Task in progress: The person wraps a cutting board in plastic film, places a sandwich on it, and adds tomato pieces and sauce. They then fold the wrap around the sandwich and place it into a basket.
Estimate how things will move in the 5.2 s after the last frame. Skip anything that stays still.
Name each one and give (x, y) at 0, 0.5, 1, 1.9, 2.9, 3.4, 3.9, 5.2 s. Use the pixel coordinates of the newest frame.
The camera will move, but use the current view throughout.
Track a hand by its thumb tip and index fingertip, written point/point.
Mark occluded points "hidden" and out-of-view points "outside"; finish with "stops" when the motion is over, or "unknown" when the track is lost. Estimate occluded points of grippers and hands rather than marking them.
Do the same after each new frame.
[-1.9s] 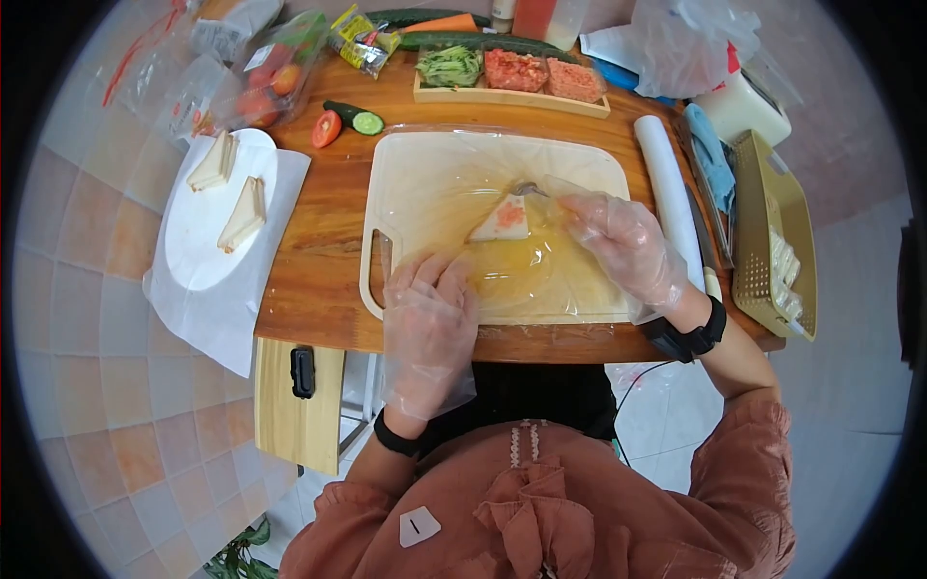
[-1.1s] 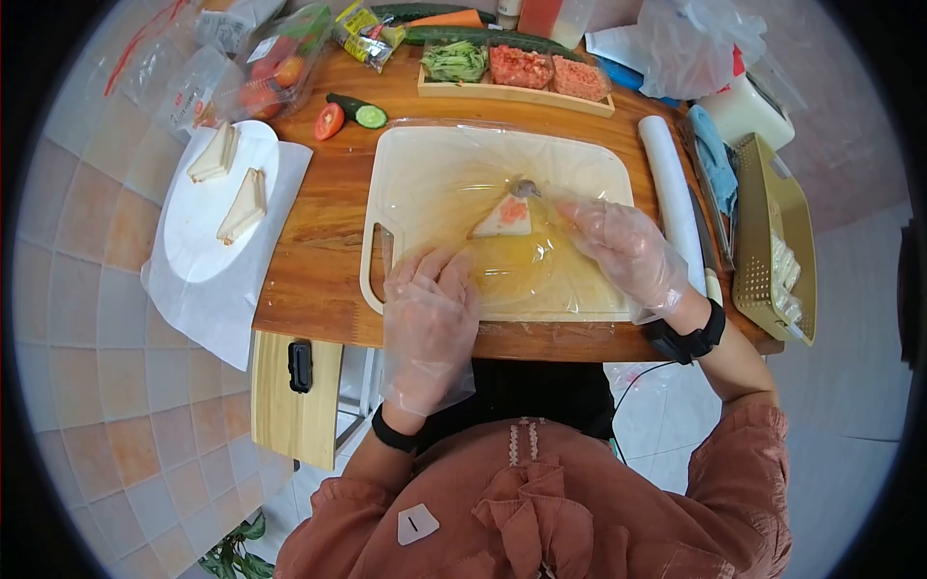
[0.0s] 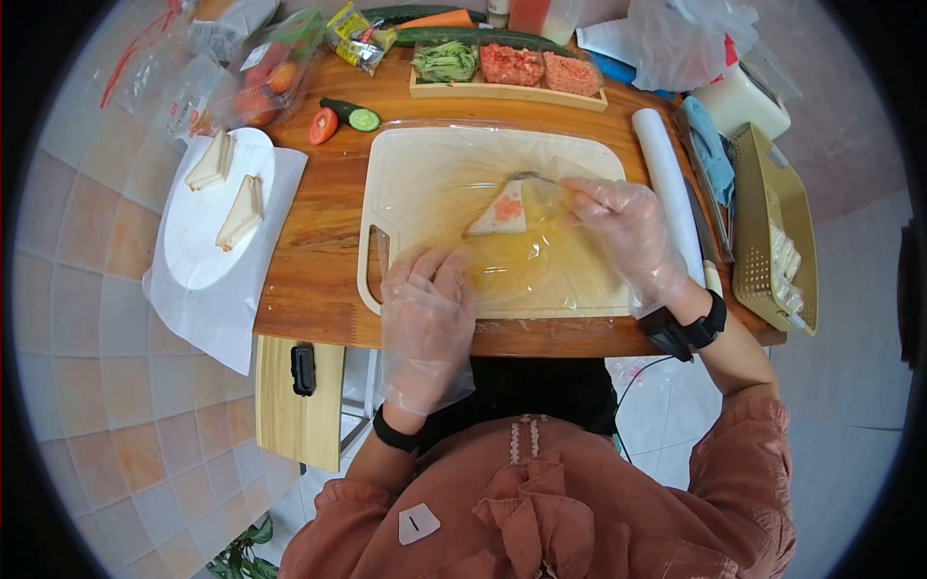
small metal spoon: (545, 179) (539, 193) (538, 194) (642, 155) hidden hidden hidden (654, 158)
right hand: (575, 205)/(564, 187) (573, 224)/(558, 201) (574, 233)/(561, 210) (683, 148)/(665, 156) (599, 192)/(611, 209) (609, 187)/(625, 206) (621, 140)/(609, 139) (658, 96)/(632, 92)

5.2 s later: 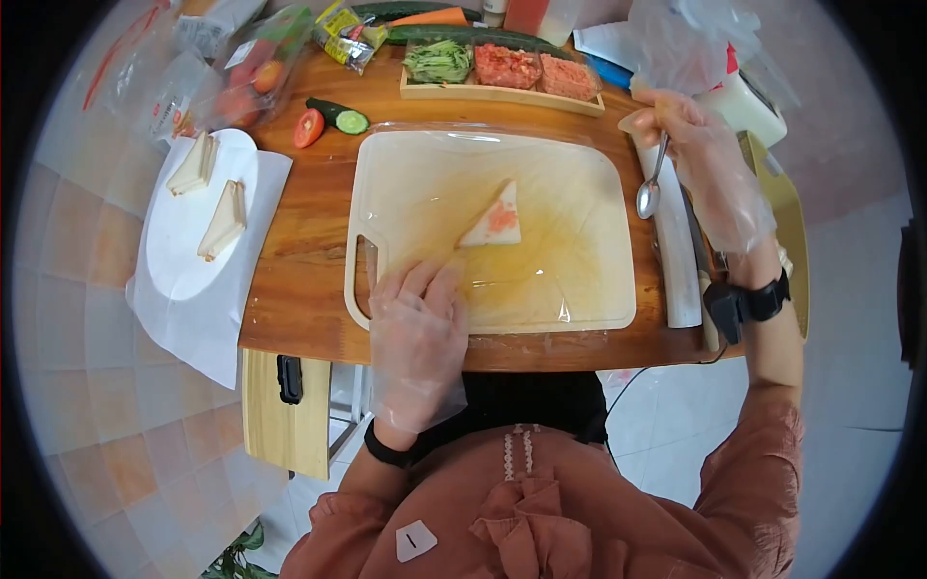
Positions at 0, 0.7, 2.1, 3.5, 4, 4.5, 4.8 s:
small metal spoon: (656, 172) (599, 180) (541, 197) (541, 193) (536, 199) (530, 198) (540, 192)
right hand: (665, 108)/(636, 101) (648, 167)/(639, 145) (563, 164)/(544, 164) (564, 168)/(547, 163) (556, 172)/(539, 172) (548, 176)/(531, 172) (563, 168)/(545, 161)

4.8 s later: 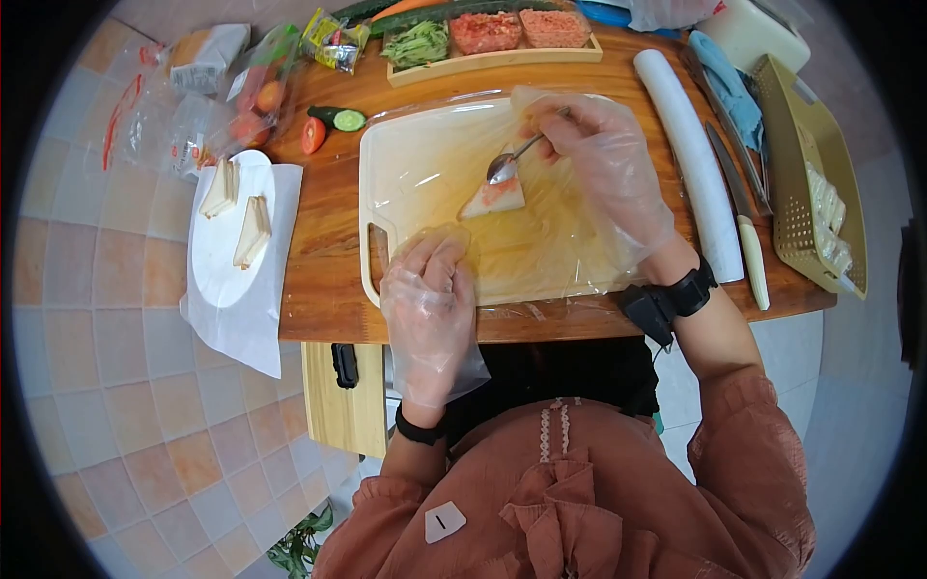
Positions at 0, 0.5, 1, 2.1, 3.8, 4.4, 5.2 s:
small metal spoon: (523, 149) (528, 149) (542, 141) (533, 144) (517, 158) (519, 156) (514, 163)
right hand: (540, 119)/(523, 116) (546, 117)/(524, 117) (561, 107)/(540, 109) (550, 113)/(530, 108) (533, 127)/(518, 125) (535, 126)/(520, 125) (530, 133)/(514, 132)

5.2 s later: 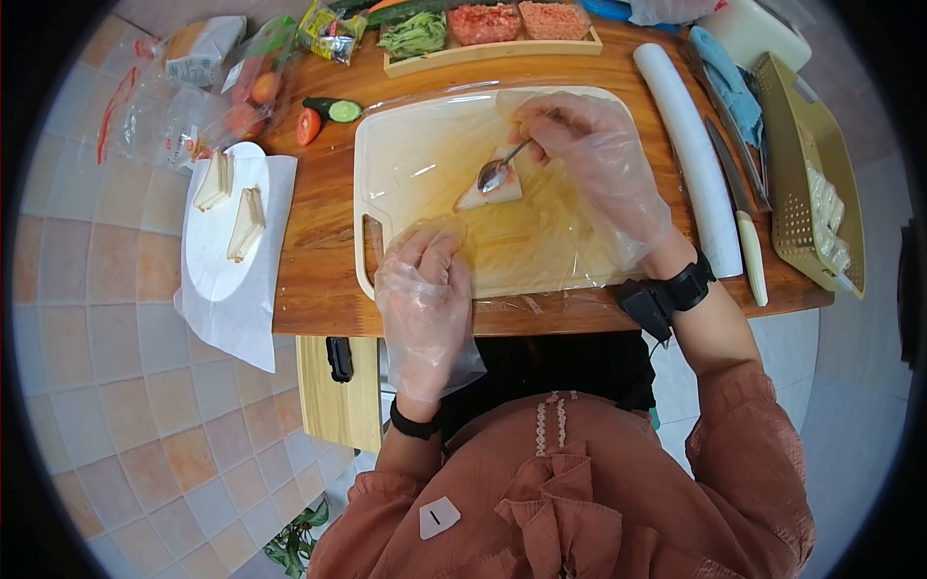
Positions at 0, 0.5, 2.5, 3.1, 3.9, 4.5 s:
small metal spoon: (513, 153) (533, 128) (551, 143) (551, 145) (551, 146) (547, 123)
right hand: (529, 123)/(513, 122) (555, 99)/(536, 96) (559, 104)/(552, 120) (557, 105)/(553, 127) (556, 101)/(552, 124) (569, 86)/(553, 100)

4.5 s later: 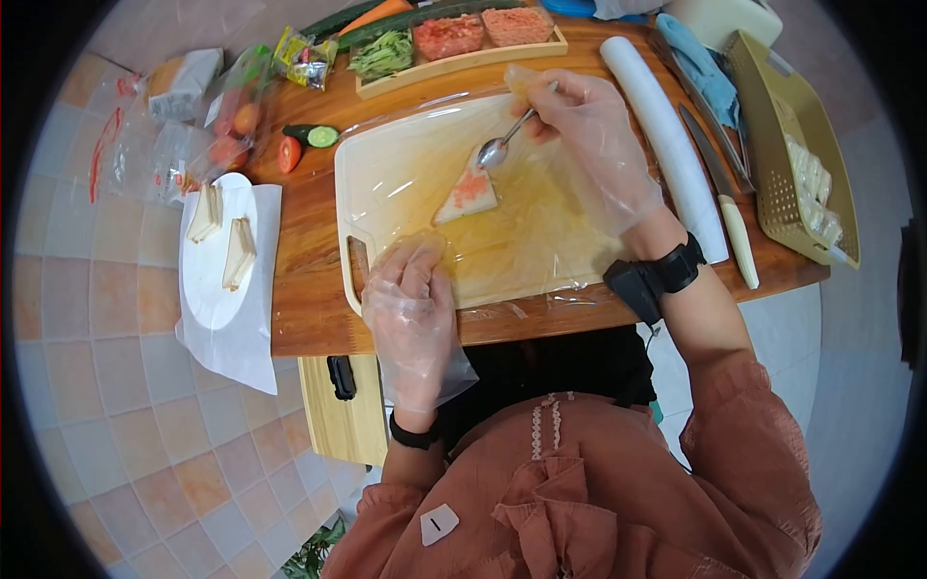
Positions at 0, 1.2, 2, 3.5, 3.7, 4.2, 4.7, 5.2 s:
small metal spoon: (513, 130) (492, 139) stops
right hand: (530, 91)/(516, 106) (511, 115)/(497, 117) (513, 113)/(497, 113) stops

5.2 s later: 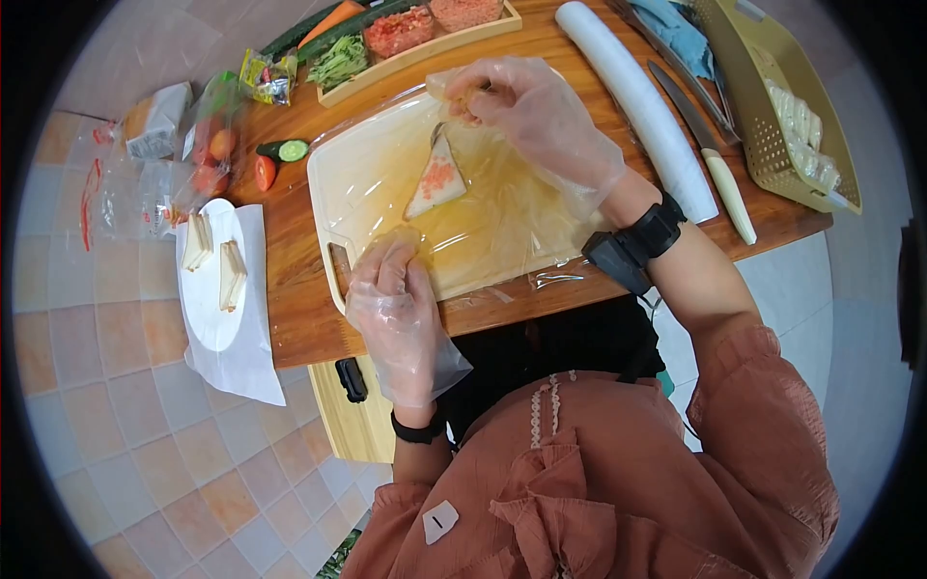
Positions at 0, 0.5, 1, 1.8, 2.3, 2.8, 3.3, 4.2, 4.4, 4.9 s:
small metal spoon: (445, 123) (440, 122) (446, 130) (469, 122) (478, 123) (479, 128) (483, 137) stops
right hand: (466, 98)/(450, 96) (464, 103)/(447, 95) (461, 103)/(444, 90) (476, 85)/(463, 79) (479, 90)/(464, 83) (476, 90)/(467, 91) (473, 92)/(472, 105) (478, 100)/(479, 117) stops

